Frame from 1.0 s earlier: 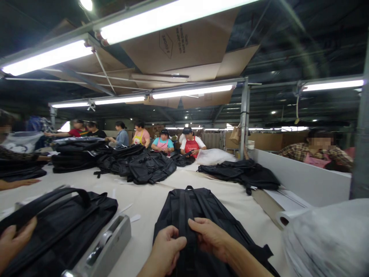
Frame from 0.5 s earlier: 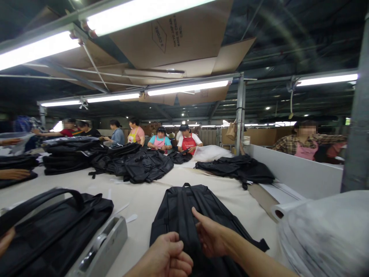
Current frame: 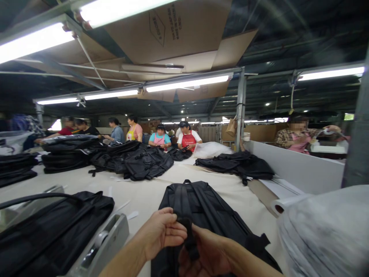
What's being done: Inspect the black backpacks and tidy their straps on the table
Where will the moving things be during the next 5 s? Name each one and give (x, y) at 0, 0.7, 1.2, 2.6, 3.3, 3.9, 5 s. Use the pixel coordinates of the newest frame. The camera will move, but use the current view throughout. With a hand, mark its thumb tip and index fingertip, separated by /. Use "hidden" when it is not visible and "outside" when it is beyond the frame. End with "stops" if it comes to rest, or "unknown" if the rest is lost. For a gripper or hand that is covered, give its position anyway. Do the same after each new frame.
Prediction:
black backpack: (199, 227) (196, 220) (199, 222) (199, 223) (205, 226) (210, 229) (192, 210)
left hand: (176, 217)/(175, 213) (185, 214)/(175, 227) (183, 223)/(176, 231) (185, 238)/(181, 244) (186, 228)/(185, 233) (191, 234)/(190, 238) (138, 209)/(141, 205)
right hand: (187, 216)/(179, 256) (186, 200)/(176, 212) (191, 221)/(172, 254) (186, 221)/(184, 228) (188, 224)/(184, 224) (189, 228)/(187, 224) (167, 204)/(161, 205)

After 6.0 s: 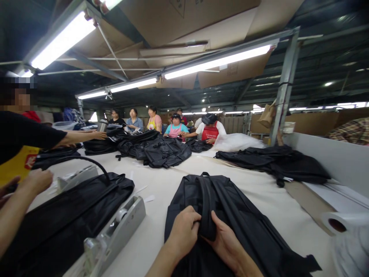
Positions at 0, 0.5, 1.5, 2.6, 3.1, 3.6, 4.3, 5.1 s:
black backpack: (218, 225) (219, 223) (226, 223) (216, 219) (219, 217) (222, 218) (213, 219) (214, 222)
left hand: (196, 223)/(205, 229) (199, 219)/(200, 216) (198, 214)/(197, 216) (197, 188)/(192, 192) (200, 181)/(194, 185) (205, 202)/(200, 205) (198, 222)/(190, 231) (194, 229)/(195, 234)
right hand: (209, 210)/(200, 214) (209, 208)/(204, 210) (202, 207)/(199, 202) (200, 208)/(190, 211) (210, 198)/(193, 215) (215, 194)/(198, 199) (196, 208)/(191, 211) (201, 210)/(197, 214)

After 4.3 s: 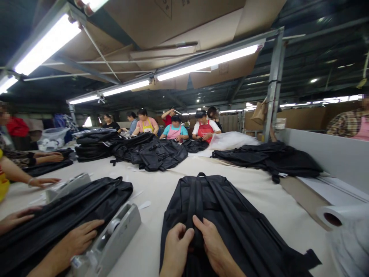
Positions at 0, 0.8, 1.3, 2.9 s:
left hand: (195, 229)/(187, 239) (190, 237)/(191, 242) (183, 220)/(187, 219) (200, 229)/(193, 228)
right hand: (192, 214)/(187, 217) (197, 215)/(193, 220) (200, 216)/(196, 224) (197, 217)/(206, 224)

